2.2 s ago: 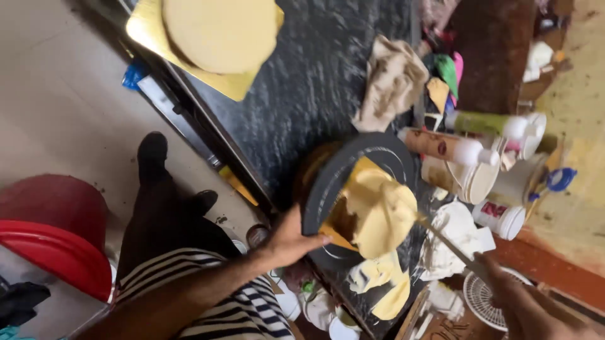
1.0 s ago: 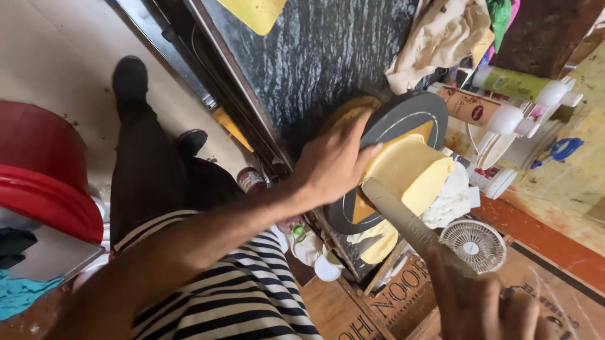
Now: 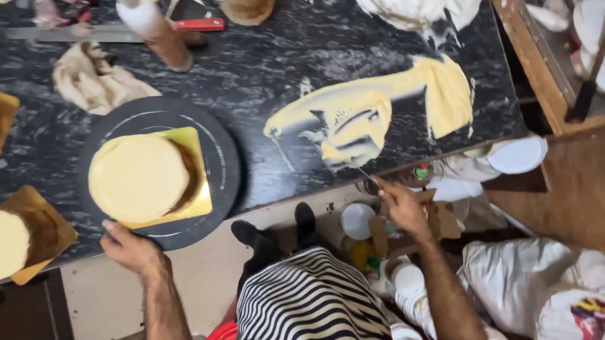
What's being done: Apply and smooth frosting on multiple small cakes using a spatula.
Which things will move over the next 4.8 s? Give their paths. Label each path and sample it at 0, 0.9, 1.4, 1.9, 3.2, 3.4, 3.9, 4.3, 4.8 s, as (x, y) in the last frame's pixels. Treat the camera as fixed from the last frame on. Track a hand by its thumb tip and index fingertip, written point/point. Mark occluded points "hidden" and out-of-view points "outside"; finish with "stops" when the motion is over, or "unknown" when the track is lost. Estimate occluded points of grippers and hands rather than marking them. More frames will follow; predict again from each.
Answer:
blue-handled metal spatula: (371, 178) (369, 192) (230, 142) (68, 201) (341, 179) (363, 177) (341, 195) (409, 150) (388, 180)
round dark cake turntable: (159, 174) (168, 161) (159, 171) (153, 164) (161, 189) (167, 180) (177, 193) stops
yellow frosted cake on gold board: (147, 178) (160, 160) (154, 167) (147, 169) (155, 184) (162, 176) (164, 192) stops
left hand: (108, 221)/(121, 221) (94, 229)/(104, 225) (143, 240)/(138, 224) (131, 234)/(131, 226) (100, 211)/(96, 200) (121, 225)/(112, 216) (131, 241)/(139, 235) (126, 239)/(142, 231) (123, 229)/(140, 228)
right hand: (382, 190)/(380, 179) (376, 198)/(370, 183) (270, 170)/(235, 132) (60, 222)/(65, 201) unknown

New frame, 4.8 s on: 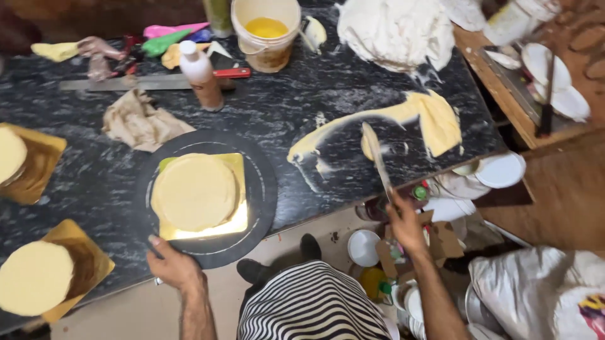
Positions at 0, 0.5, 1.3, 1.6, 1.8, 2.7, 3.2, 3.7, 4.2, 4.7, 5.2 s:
blue-handled metal spatula: (383, 175) (366, 184) (382, 182) (377, 181) (348, 115) (119, 189) (164, 221) (163, 207) (326, 166) (426, 141) (424, 133)
round dark cake turntable: (205, 198) (205, 198) (205, 198) (195, 184) (190, 178) (190, 159) (188, 183) (180, 173) (187, 180) (208, 167) (210, 165)
yellow frosted cake on gold board: (197, 194) (197, 194) (197, 194) (189, 176) (187, 166) (191, 152) (190, 180) (180, 167) (194, 173) (207, 165) (204, 165)
left hand: (152, 237)/(165, 239) (150, 248)/(162, 247) (141, 247)/(152, 245) (132, 246)/(143, 242) (184, 228)/(180, 222) (190, 223)/(180, 222) (167, 227)/(142, 228) (140, 207)/(116, 202) (126, 198)/(107, 198) (197, 211)/(183, 208) (204, 210)/(192, 209)
right hand: (388, 210)/(388, 189) (366, 199)/(361, 198) (402, 202)/(395, 190) (390, 193)/(379, 184) (386, 138)/(362, 113) (111, 189)/(109, 184) (165, 221)/(154, 219) (164, 205)/(156, 207) (364, 156)/(338, 154) (432, 165)/(434, 149) (429, 161)/(423, 145)

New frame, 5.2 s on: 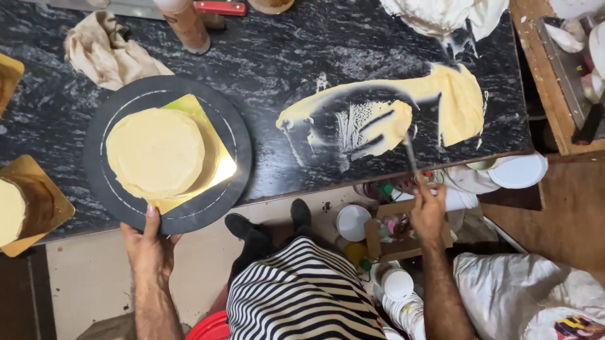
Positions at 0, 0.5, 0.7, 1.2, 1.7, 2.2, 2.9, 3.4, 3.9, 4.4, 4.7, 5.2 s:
blue-handled metal spatula: (413, 162) (374, 162) (308, 98) (83, 168) (75, 138) (83, 209) (90, 201) (163, 223) (357, 187) (275, 212) (266, 218) (262, 217)
round dark cake turntable: (168, 155) (174, 137) (156, 152) (165, 141) (158, 129) (140, 142) (125, 154) (88, 171) (178, 151) (171, 155) (168, 149) (172, 154)
yellow frosted cake on gold board: (161, 154) (184, 129) (166, 144) (172, 145) (162, 137) (138, 148) (119, 156) (89, 163) (179, 139) (165, 145) stops
left hand: (151, 207)/(139, 201) (141, 197)/(133, 188) (149, 222)/(150, 203) (164, 220)/(163, 211) (158, 213)/(154, 205) (114, 206)/(102, 192) (62, 184)/(30, 169) (13, 218)/(5, 214) (122, 199)/(119, 192) (90, 177)/(98, 172) (233, 254)/(222, 235) (241, 272)/(233, 233)
right hand: (410, 193)/(408, 175) (386, 180)/(376, 162) (350, 141)/(330, 108) (89, 192)/(81, 169) (63, 150)/(65, 133) (59, 220)/(64, 207) (80, 212)/(74, 202) (190, 229)/(153, 209) (362, 232)/(359, 207) (289, 235)/(285, 200) (282, 248)/(279, 212) (280, 251)/(279, 217)

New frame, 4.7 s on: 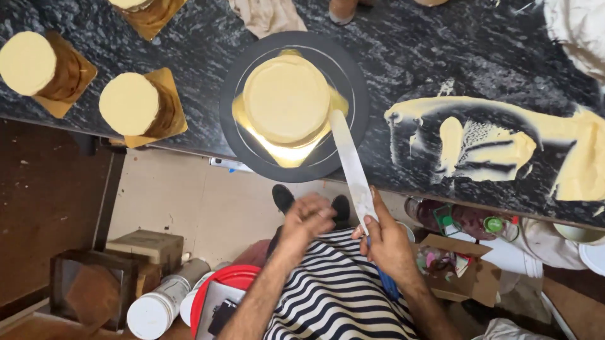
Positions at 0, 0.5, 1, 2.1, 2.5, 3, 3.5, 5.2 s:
blue-handled metal spatula: (359, 189) (356, 187) (347, 174) (422, 200) (399, 126) (367, 103) (512, 142) (466, 190)
round dark cake turntable: (293, 107) (295, 111) (296, 109) (307, 111) (297, 106) (314, 95) stops
yellow frosted cake on gold board: (287, 101) (292, 100) (297, 102) (303, 99) (286, 91) (273, 90) (301, 88) hidden
yellow-topped layer cake on gold board: (140, 106) (140, 106) (140, 106) (140, 106) (140, 106) (140, 106) (140, 106) (156, 102)
left hand: (316, 212)/(310, 193) (318, 229)/(322, 194) (317, 235)/(319, 197) (279, 162)/(272, 150) (273, 146)/(251, 125) (257, 148)/(254, 134) (243, 144)/(248, 136) (137, 133)/(159, 137)
right hand: (366, 219)/(372, 187) (364, 221)/(371, 192) (348, 226)/(364, 189) (408, 236)/(427, 205) (356, 159)/(404, 127) (340, 151)/(377, 111) (455, 185)/(498, 161) (471, 177)/(458, 185)

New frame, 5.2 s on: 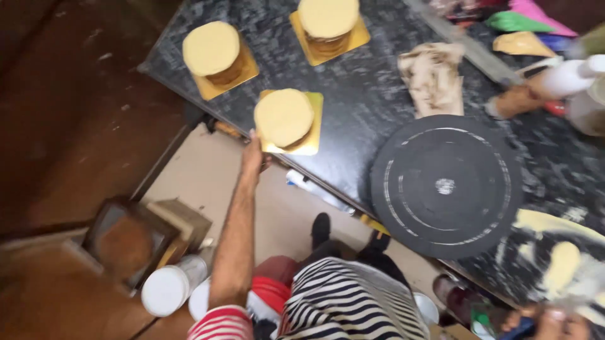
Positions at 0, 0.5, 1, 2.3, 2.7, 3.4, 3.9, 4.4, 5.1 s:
blue-handled metal spatula: (539, 319) (556, 339) outside (589, 326) outside (560, 319) outside outside (468, 279)
yellow-topped layer cake on gold board: (286, 120) (333, 134) (397, 153) (417, 155) (421, 155) (429, 157) (430, 160) (423, 154) (446, 161)
right hand: (550, 309)/(530, 309) outside outside outside/(578, 338) outside/(577, 336) outside/(556, 316) (570, 332)/(586, 312) outside (477, 296)/(478, 279)

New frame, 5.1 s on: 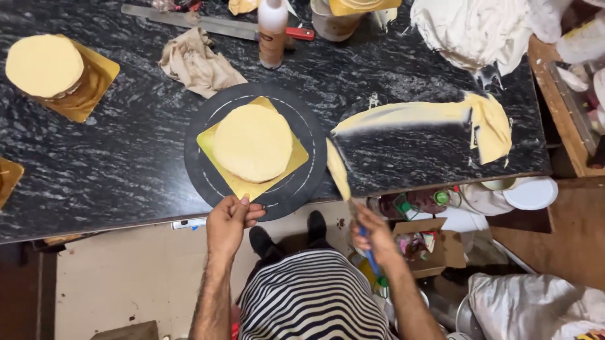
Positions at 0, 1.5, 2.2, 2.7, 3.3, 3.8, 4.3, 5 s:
blue-handled metal spatula: (352, 206) (433, 199) (313, 117) (220, 160) (212, 180) (447, 136) (462, 175) (434, 195)
round dark cake turntable: (255, 152) (254, 152) (218, 163) (223, 151) (204, 155) (222, 160) (255, 153) (257, 140)
yellow-topped layer cake on gold board: (252, 144) (237, 150) (230, 164) (216, 164) (190, 164) (232, 159) (247, 154) (253, 139)
left hand: (245, 198)/(251, 204) (234, 204)/(217, 207) (234, 208)/(214, 194) (227, 202)/(214, 192) (193, 186)/(176, 176) (192, 179)/(174, 169) (213, 196)/(198, 194) (195, 176)/(177, 180)
right hand: (363, 214)/(358, 199) (446, 222)/(440, 207) (354, 130)/(320, 99) (228, 168)/(224, 156) (215, 181)/(211, 177) (479, 167)/(458, 147) (465, 199)/(467, 183) (445, 200)/(438, 187)

